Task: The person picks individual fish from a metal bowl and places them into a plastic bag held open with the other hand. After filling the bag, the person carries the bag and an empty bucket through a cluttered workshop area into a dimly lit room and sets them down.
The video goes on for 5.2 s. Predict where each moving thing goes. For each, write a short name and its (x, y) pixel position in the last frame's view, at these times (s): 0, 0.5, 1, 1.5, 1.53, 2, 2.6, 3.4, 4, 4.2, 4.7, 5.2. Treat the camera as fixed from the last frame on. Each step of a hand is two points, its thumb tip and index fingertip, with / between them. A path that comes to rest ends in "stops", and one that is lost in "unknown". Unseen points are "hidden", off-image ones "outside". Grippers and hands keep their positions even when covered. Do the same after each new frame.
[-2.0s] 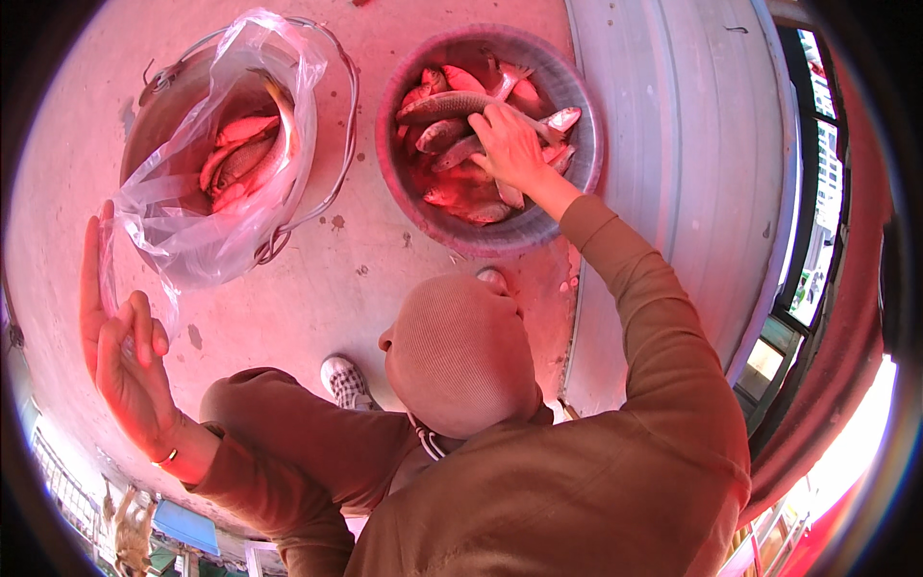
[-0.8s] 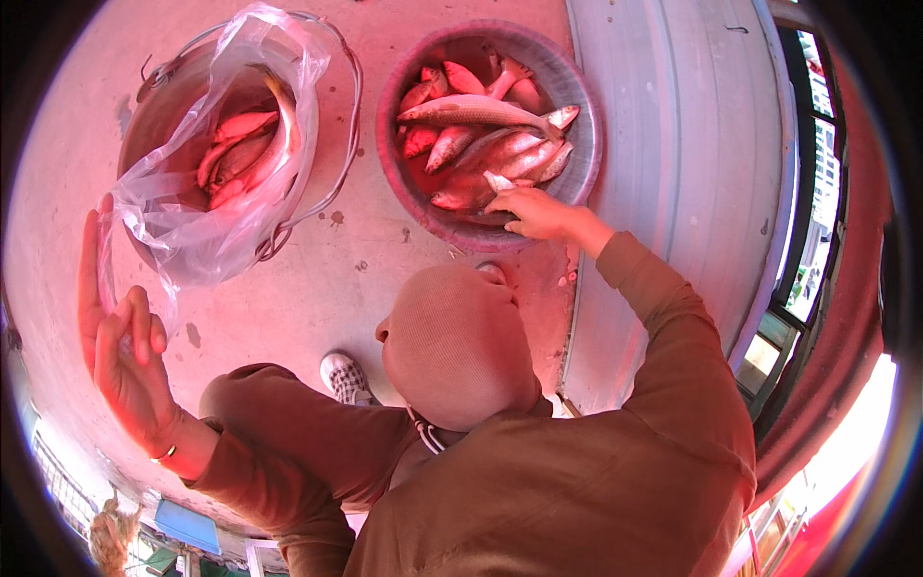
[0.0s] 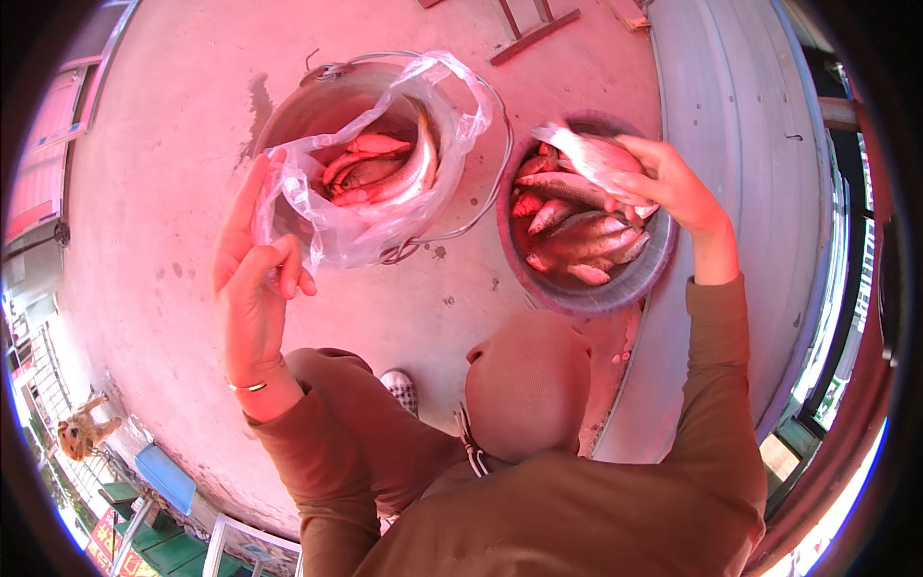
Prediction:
clear plastic bag: (372, 166) (376, 169) (396, 160) (393, 160) (393, 160) (391, 163) (388, 161) (381, 166) (375, 172) (361, 184) (367, 161) (416, 143)
small silver fish: (594, 163) (376, 156) (376, 156) (376, 156) (376, 156) (376, 156) (376, 156) (376, 156) (376, 156) hidden hidden hidden
small silver fish: (603, 245) (603, 245) (603, 245) (603, 245) (603, 245) (605, 246) (624, 241) (611, 238) (565, 180) (378, 165) (360, 167) hidden
right hand: (615, 180)/(598, 170) (447, 124)/(437, 106) (637, 251)/(633, 250) (625, 260)/(621, 257) (624, 260)/(621, 257) (626, 269)/(621, 262) (621, 231)/(613, 236) (606, 216)/(597, 223) (580, 184)/(555, 168) (409, 161)/(407, 150) (534, 98)/(529, 79) (637, 211)/(639, 186)

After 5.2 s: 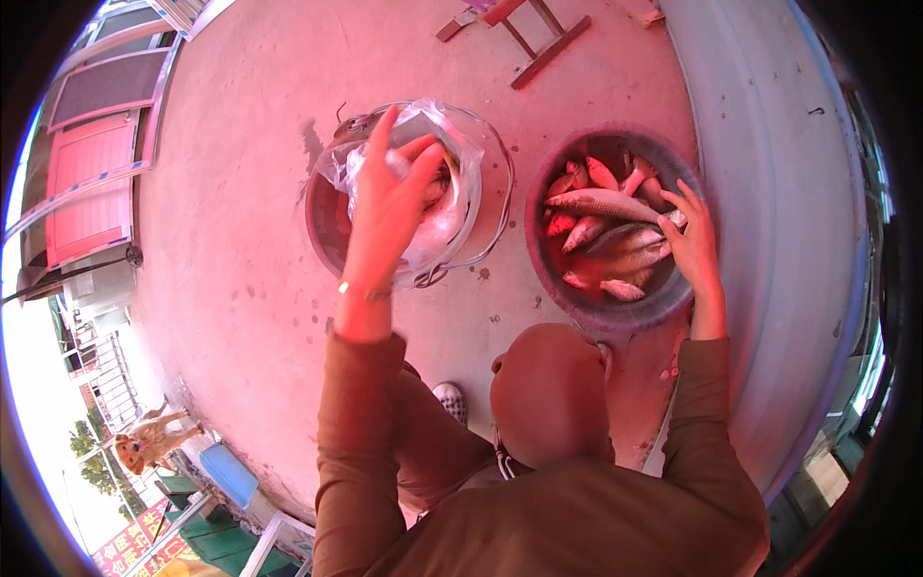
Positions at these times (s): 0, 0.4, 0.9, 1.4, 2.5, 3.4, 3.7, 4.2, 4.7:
clear plastic bag: (421, 188) (383, 198) (356, 191) (393, 186) stops
long slender silver fish: (604, 205) (604, 205) (604, 205) (604, 205) (593, 188) (605, 193) stops
medium pale silver fish: (675, 219) (675, 219) (675, 219) (675, 219) (675, 219) (675, 219) (674, 219) (669, 225) (650, 262)
left hand: (426, 148)/(406, 117) (285, 148)/(295, 124) (182, 163)/(216, 131) (276, 146)/(299, 122) (284, 199)/(295, 170) (285, 201)/(294, 172) unknown
right hand: (666, 220)/(666, 194) (675, 232)/(675, 214) (688, 239)/(689, 224) (687, 261)/(690, 253) (623, 189)/(618, 168) (624, 263)/(624, 254) (647, 237)/(641, 225) (654, 260)/(648, 256) (658, 257)/(652, 252)

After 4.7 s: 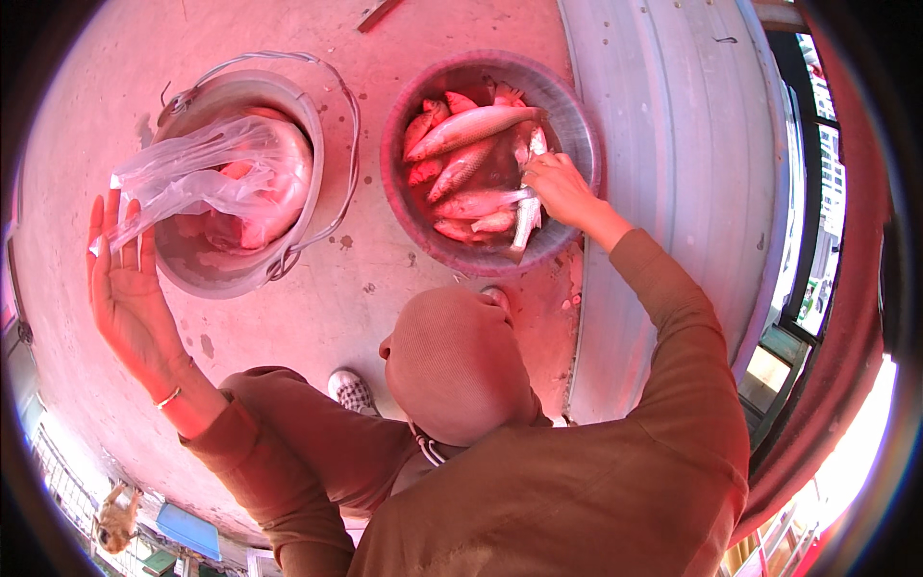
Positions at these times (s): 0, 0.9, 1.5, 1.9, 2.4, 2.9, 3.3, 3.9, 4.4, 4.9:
left hand: (95, 241)/(103, 199) (99, 237)/(107, 196) (106, 223)/(104, 193) (153, 237)/(112, 229) (321, 303)/(244, 276) (316, 522)/(266, 490) (229, 495)/(202, 466) (173, 537)/(168, 518) (125, 507)/(122, 469) (81, 411)/(89, 394)
right hand: (538, 188)/(530, 184) (527, 187)/(529, 167) (553, 134)/(543, 120) (508, 159)/(517, 108) (477, 289)/(502, 299) (635, 370)/(649, 345) (718, 497)/(708, 466) (676, 544)/(652, 525) outside/(616, 576) outside

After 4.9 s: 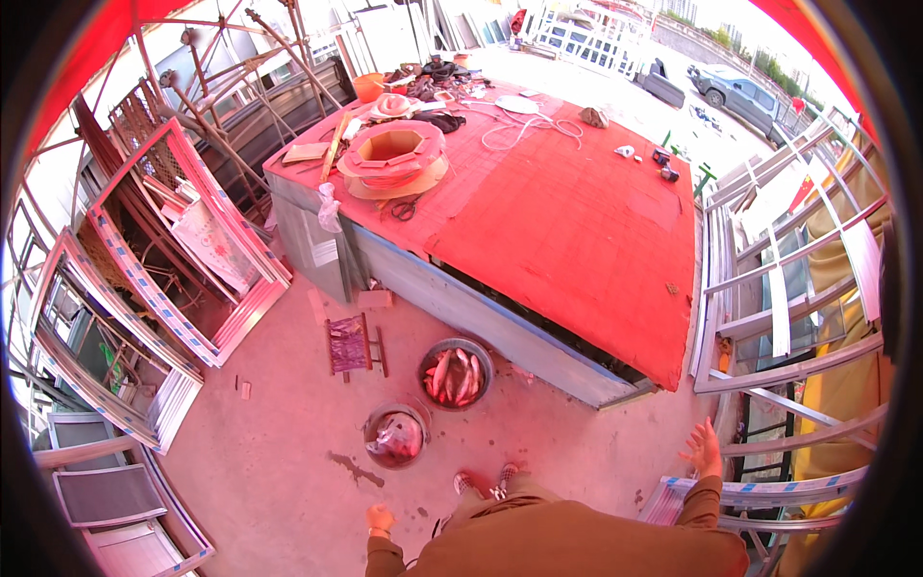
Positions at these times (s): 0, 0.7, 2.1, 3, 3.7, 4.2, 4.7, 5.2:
clear plastic bag: (397, 436) (397, 436) (397, 436) (421, 425) (457, 438) (614, 464) (730, 441) (790, 372)
gray bucket with wire handle: (397, 436) (397, 436) (397, 436) (414, 431) (461, 442) (610, 465) (722, 442) (777, 381)
left hand: (397, 502)/(398, 500) (412, 495)/(412, 490) (406, 436)/(402, 421) (408, 417)/(407, 420) (459, 449)/(453, 445) (611, 460)/(605, 454) (740, 431)/(738, 430) (797, 361)/(801, 354)
right hand: (712, 426)/(707, 428) (683, 484)/(682, 494) (585, 567)/(588, 569) outside outside (614, 550)/(625, 545) (719, 474)/(716, 479) (784, 394)/(779, 405)

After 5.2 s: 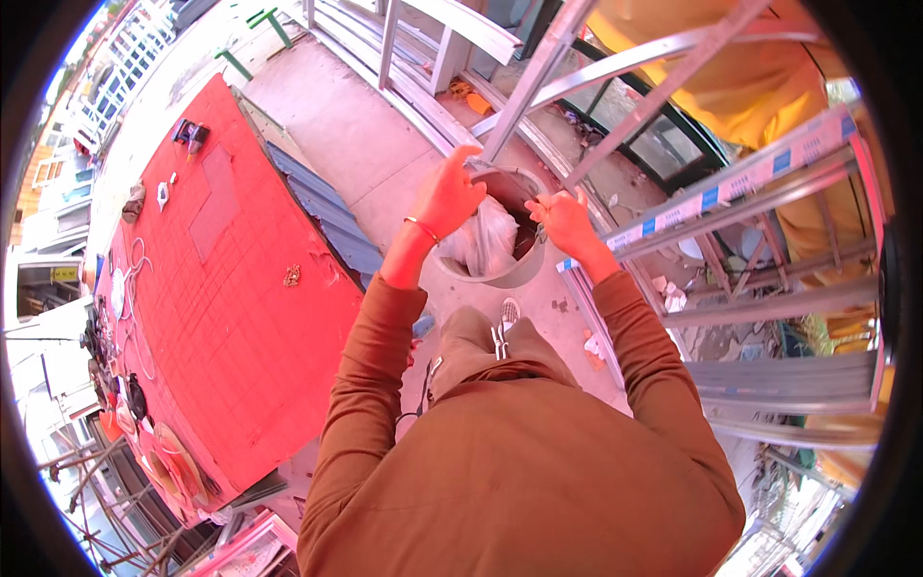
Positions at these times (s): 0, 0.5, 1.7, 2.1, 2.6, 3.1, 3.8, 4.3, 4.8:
clear plastic bag: (480, 235) (320, 24) (226, 22) (201, 37) (195, 80) (184, 104) (170, 147) (158, 176) (141, 194)
gray bucket with wire handle: (490, 226) (474, 124) outside (268, 2) (197, 31) (180, 56) (171, 87) (161, 104) (142, 122)
left hand: (478, 187)/(478, 156) outside (200, 29)/(202, 28) (188, 49)/(188, 48) (185, 94)/(186, 95) (173, 121)/(174, 122) (163, 163)/(163, 165) (152, 192)/(152, 191) (137, 210)/(136, 208)
right hand: (529, 206)/(539, 219) (487, 99)/(499, 112) outside outside (201, 13)/(207, 14) (173, 52)/(178, 51) (168, 78)/(172, 77) (158, 99)/(161, 99) (142, 109)/(145, 109)

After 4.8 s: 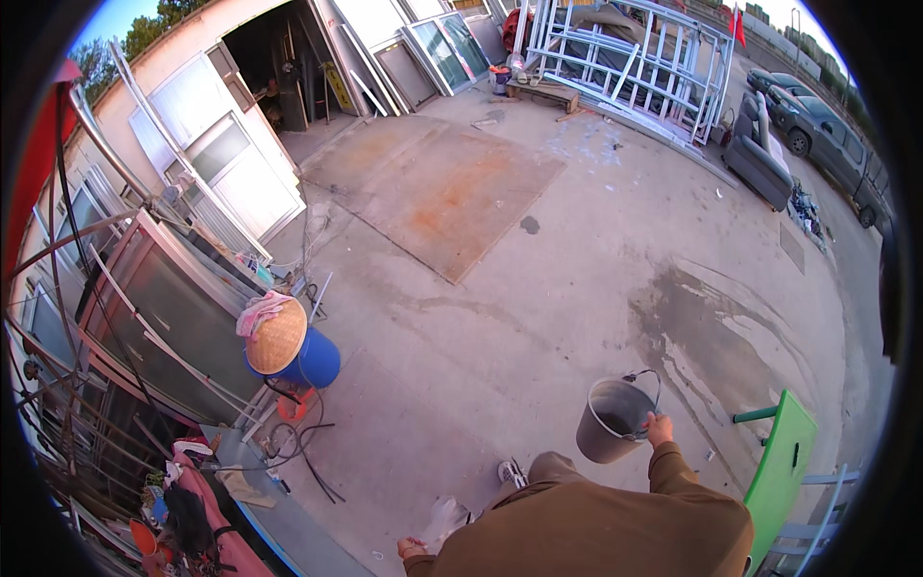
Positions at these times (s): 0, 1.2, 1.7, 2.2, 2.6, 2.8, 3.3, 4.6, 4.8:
clear plastic bag: (441, 522) (378, 327) (354, 257) (335, 219) (319, 208) (308, 201) (291, 207) (321, 150) (332, 139)
gray bucket with wire handle: (614, 418) (526, 248) (502, 214) (461, 167) (427, 152) (414, 158) (371, 145) (396, 135) (395, 129)
left hand: (407, 538)/(410, 539) (347, 337)/(348, 337) (326, 273)/(327, 274) (314, 229)/(314, 231) (298, 219)/(299, 223) (289, 211)/(290, 214) (270, 213)/(272, 217) (306, 149)/(305, 149) (317, 139)/(317, 139)
right hand: (649, 414)/(647, 427) (561, 233)/(561, 246) (522, 196)/(525, 207) (479, 151)/(486, 160) (439, 131)/(444, 138) (423, 136)/(428, 142) (383, 131)/(388, 136) (401, 130)/(403, 135) (404, 123)/(400, 128)

